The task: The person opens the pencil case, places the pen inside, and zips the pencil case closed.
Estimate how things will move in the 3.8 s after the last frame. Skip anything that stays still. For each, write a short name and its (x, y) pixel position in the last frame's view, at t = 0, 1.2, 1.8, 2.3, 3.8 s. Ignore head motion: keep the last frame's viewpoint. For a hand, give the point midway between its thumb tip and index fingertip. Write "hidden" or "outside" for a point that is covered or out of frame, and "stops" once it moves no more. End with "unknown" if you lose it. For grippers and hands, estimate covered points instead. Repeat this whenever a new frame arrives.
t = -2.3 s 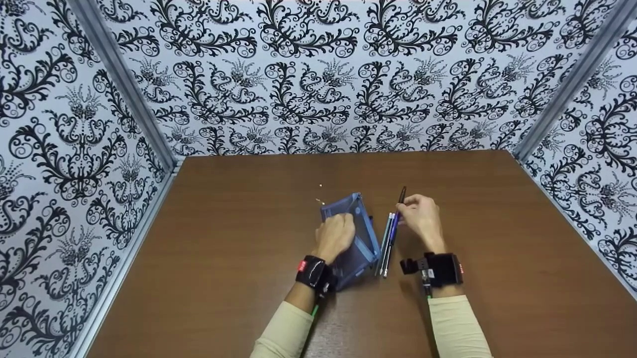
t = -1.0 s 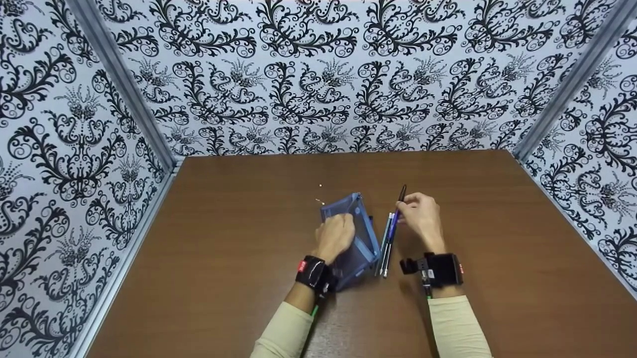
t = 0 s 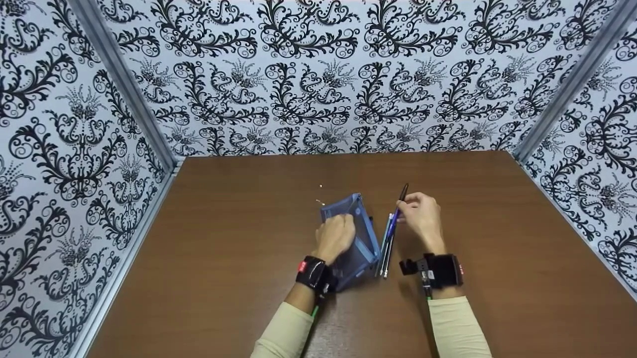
purple pen with dark cap: (397, 213) (390, 213) (380, 217) (378, 218) (373, 225)
right hand: (402, 204) (395, 206) (384, 209) (382, 210) (376, 217)

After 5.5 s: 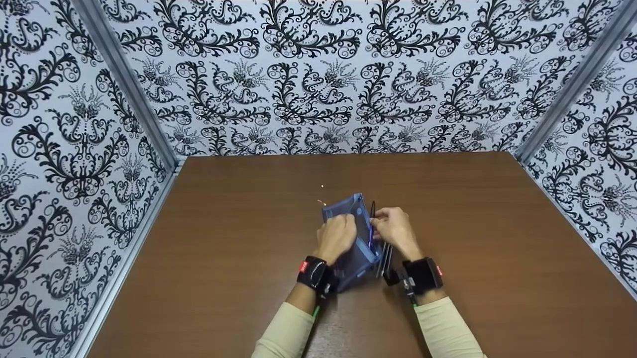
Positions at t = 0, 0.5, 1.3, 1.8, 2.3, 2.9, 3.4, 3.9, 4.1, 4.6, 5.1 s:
right hand: (372, 221) (370, 223) (367, 224) (371, 221) (374, 219) (374, 221) (388, 227) (396, 236) (398, 237) stops

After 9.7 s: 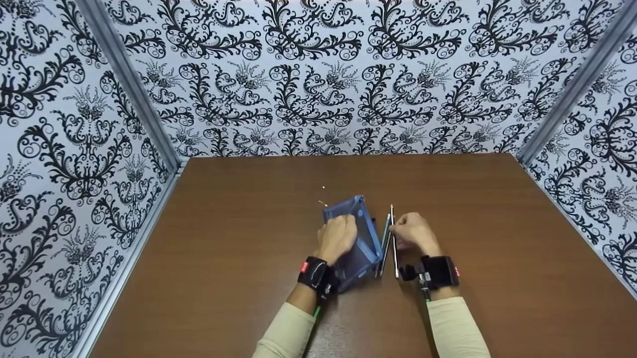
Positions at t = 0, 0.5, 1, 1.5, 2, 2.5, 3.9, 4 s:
black and white striped pencil: (394, 242) (394, 242) (395, 238) (396, 231) (397, 224) (399, 219) (401, 211) (401, 211)
right hand: (396, 234) (395, 234) (396, 231) (398, 223) (402, 216) (406, 212) (408, 205) (408, 205)

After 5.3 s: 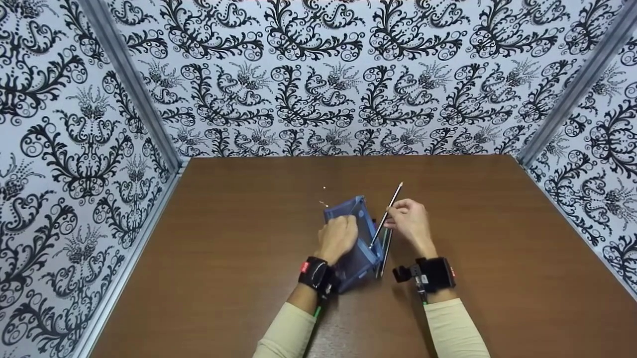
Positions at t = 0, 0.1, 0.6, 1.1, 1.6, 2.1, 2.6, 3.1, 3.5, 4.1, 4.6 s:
black and white striped pencil: (386, 215) (385, 216) (380, 219) (378, 221) (376, 223) (369, 227) hidden hidden hidden hidden hidden
right hand: (392, 212) (390, 213) (385, 217) (383, 219) (379, 221) (372, 225) (367, 231) (383, 223) (390, 227) (394, 236) (393, 239)

